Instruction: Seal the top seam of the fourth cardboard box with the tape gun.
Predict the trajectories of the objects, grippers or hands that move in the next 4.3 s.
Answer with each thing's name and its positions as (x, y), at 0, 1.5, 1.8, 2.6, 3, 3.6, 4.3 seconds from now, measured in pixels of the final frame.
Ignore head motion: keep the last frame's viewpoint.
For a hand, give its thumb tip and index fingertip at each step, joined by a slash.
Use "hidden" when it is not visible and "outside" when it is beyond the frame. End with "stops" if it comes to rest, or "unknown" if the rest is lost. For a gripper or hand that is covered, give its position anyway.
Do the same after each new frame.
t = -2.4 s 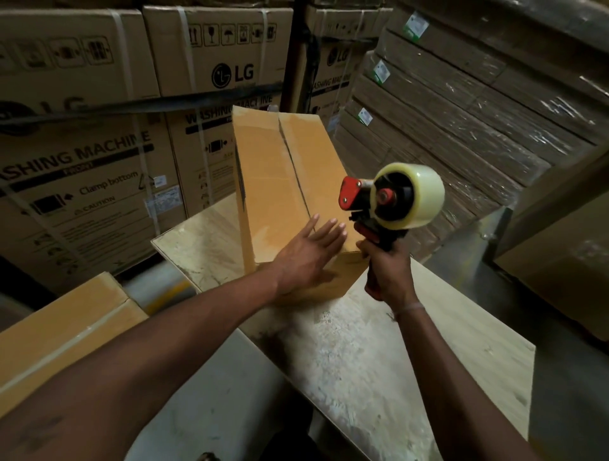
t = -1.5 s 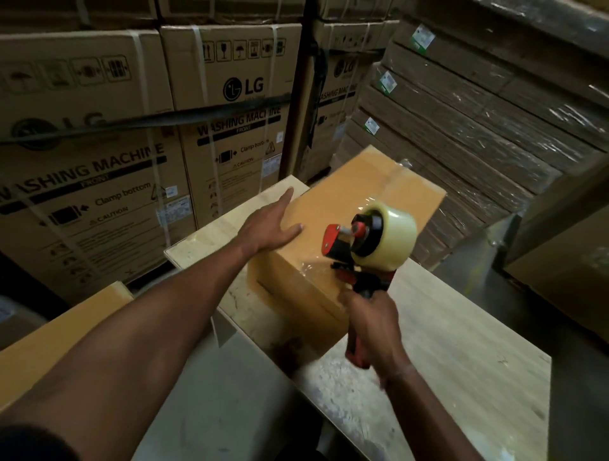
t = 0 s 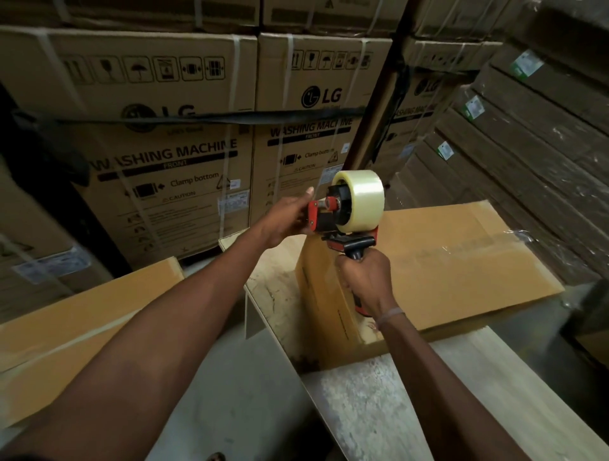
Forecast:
red and black tape gun: (350, 223) (352, 248) (351, 249) (364, 284) (357, 282) (356, 299) (360, 344)
left hand: (314, 190)/(320, 210) (315, 219)/(313, 218) (308, 224)/(301, 222) (326, 214)/(323, 218) (321, 202)/(321, 205) (335, 214)/(324, 190) (348, 229)/(328, 202)
right hand: (338, 258)/(342, 263) (345, 289)/(349, 293) (342, 285)/(345, 291) (360, 331)/(364, 335) (347, 326)/(348, 327) (341, 338)/(346, 340) (341, 377)/(350, 396)

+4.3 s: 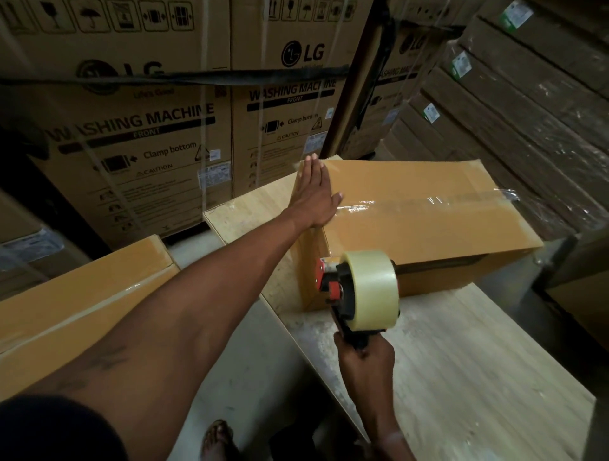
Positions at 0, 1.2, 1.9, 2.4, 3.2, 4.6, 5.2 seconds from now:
red and black tape gun: (358, 304) (339, 315) (372, 332) (411, 209) (403, 206) (399, 206) (410, 204)
left hand: (340, 192)/(318, 164) (385, 255)/(398, 228) (384, 235)/(392, 204) (337, 199)/(327, 177) (319, 188)/(303, 180) (324, 181)/(301, 185) (330, 175)/(312, 170)
right hand: (341, 338)/(351, 354) (331, 346)/(330, 348) (374, 359)/(375, 359) (373, 234)/(376, 237) (370, 233)/(372, 238) (370, 234)/(371, 243) (380, 230)/(380, 235)

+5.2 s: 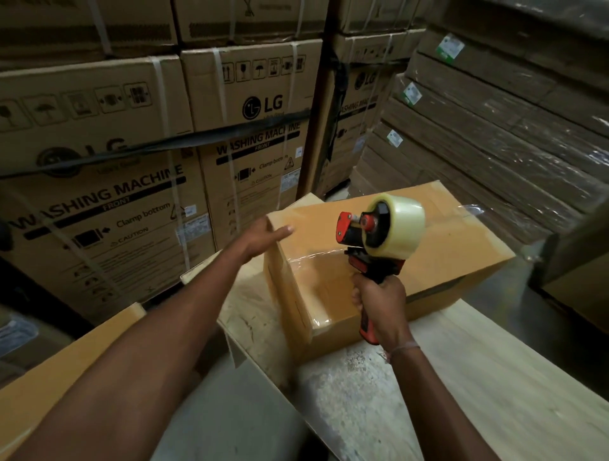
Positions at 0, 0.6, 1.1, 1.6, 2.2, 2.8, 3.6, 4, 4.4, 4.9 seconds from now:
tan cardboard box: (381, 261) (373, 263) (297, 281) (285, 286) (290, 265) stops
red and black tape gun: (378, 249) (467, 229) (382, 251) (392, 221) (457, 212) (455, 213) (415, 175) (415, 177) (424, 202) (424, 213)
left hand: (297, 227)/(281, 222) (384, 204)/(371, 190) (327, 195)/(308, 204) (333, 204)/(326, 198) (403, 236)/(407, 231) (405, 220)/(391, 219) (385, 164)/(384, 173) (386, 175)/(383, 176) (377, 179)/(373, 185) (377, 197)/(362, 197)
right hand: (354, 278)/(354, 284) (441, 235)/(447, 228) (358, 259)/(379, 249) (362, 234)/(369, 239) (421, 222)/(420, 229) (420, 226)/(421, 234) (392, 196)/(390, 196) (393, 198)/(392, 204) (405, 227)/(407, 229) (407, 239)/(410, 242)

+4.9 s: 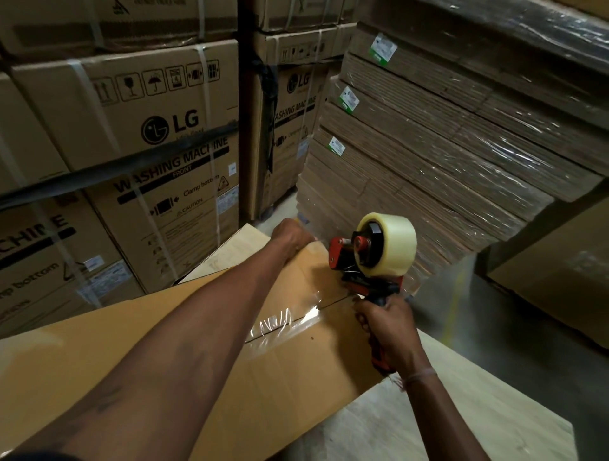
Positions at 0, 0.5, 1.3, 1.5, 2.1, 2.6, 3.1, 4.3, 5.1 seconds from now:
red and black tape gun: (374, 269) (371, 270) (381, 293) (396, 305) (413, 341) (420, 351) (437, 378) (424, 417) (415, 407)
left hand: (319, 241)/(303, 240) (322, 227)/(309, 239) (328, 243)/(317, 241) (328, 241)/(320, 240) (326, 240)/(318, 242) (345, 260)/(316, 236) (342, 262)/(315, 237) (353, 263)/(320, 234) (417, 340)/(411, 315)
right hand: (357, 307)/(361, 306) (357, 308)/(362, 309) (371, 330)/(370, 323) (386, 349)/(386, 346) (395, 376)/(406, 382) (399, 387)/(410, 394) (413, 420)/(428, 424) (418, 460)/(409, 448) (418, 432)/(429, 447)

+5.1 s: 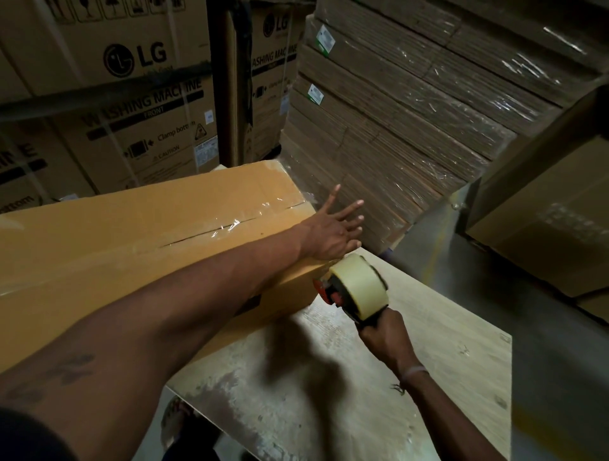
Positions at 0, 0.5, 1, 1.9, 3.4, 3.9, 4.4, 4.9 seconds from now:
tan cardboard box: (171, 261) (171, 261) (171, 261) (184, 268) (188, 264) (181, 259) (179, 261) (141, 270)
red and black tape gun: (354, 295) (376, 306) (374, 320) (372, 330) stops
left hand: (361, 243)/(361, 228) (360, 238)/(365, 219) (358, 240)/(363, 231) (299, 167)/(301, 156) (285, 149)/(280, 172) (289, 160)/(281, 177) (287, 153)/(283, 161) (215, 177)/(216, 173)
right hand: (360, 321)/(367, 331) (378, 337)/(383, 348) (356, 338)/(354, 343) (304, 236)/(322, 224) (282, 146)/(285, 178) (300, 188)/(298, 212) (338, 220)/(321, 243) (232, 248)/(288, 240)

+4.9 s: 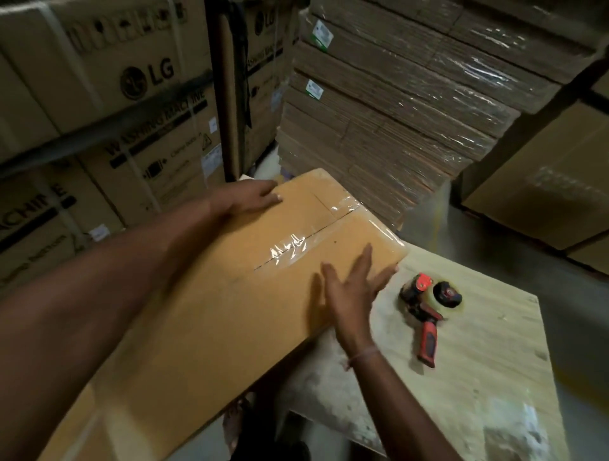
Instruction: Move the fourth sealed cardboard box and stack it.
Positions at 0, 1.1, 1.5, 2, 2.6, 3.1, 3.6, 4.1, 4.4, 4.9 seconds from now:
tan cardboard box: (233, 295) (286, 314) (353, 443) outside hidden hidden hidden hidden hidden hidden
left hand: (280, 195)/(273, 190) (265, 261)/(245, 240) (335, 330)/(292, 295) outside unknown
right hand: (322, 262)/(365, 246) (337, 287)/(373, 290) (435, 371)/(458, 381) outside outside unknown

